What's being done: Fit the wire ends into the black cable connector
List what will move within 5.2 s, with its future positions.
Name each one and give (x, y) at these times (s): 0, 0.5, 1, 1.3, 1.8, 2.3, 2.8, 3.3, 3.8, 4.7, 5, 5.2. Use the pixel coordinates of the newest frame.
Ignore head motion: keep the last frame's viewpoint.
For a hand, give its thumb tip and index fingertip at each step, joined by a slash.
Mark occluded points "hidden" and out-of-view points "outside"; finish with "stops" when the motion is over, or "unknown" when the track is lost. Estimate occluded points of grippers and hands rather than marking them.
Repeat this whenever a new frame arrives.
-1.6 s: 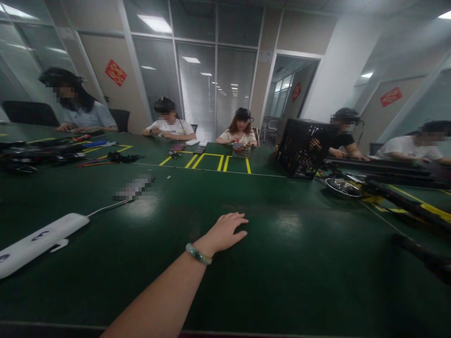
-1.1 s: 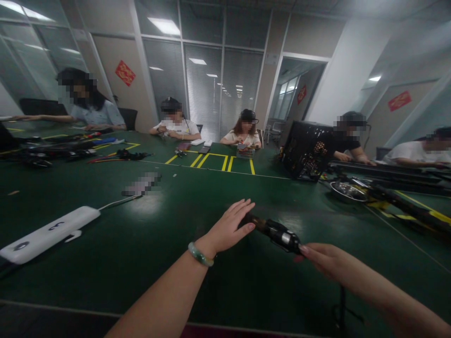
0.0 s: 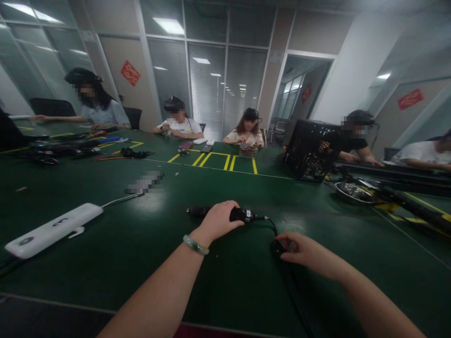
left hand: (244, 222)/(239, 211) (252, 235)/(251, 216) (257, 233)/(258, 226) (251, 231)/(254, 226) (250, 231)/(251, 225) (251, 232)/(253, 226) (251, 230)/(253, 228) stops
right hand: (283, 253)/(277, 239) (285, 250)/(284, 248) (272, 248)/(273, 241) (273, 246)/(275, 246) (259, 225)/(259, 229) (260, 236)/(260, 237) (262, 233)/(261, 235) (261, 234)/(260, 234) stops

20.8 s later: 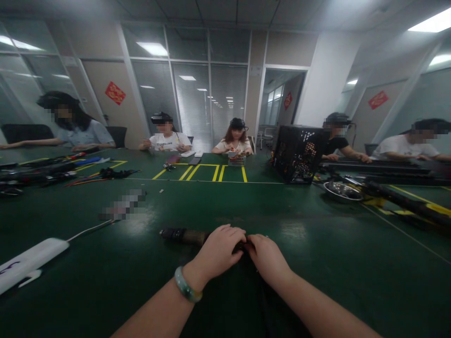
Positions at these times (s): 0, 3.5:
left hand: (243, 253)/(247, 245) (237, 241)/(239, 232)

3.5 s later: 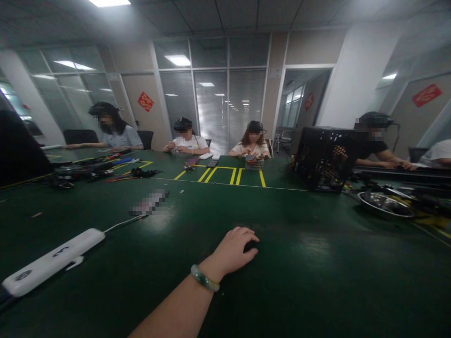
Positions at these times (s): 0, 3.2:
left hand: (258, 251)/(259, 241) (266, 275)/(275, 266)

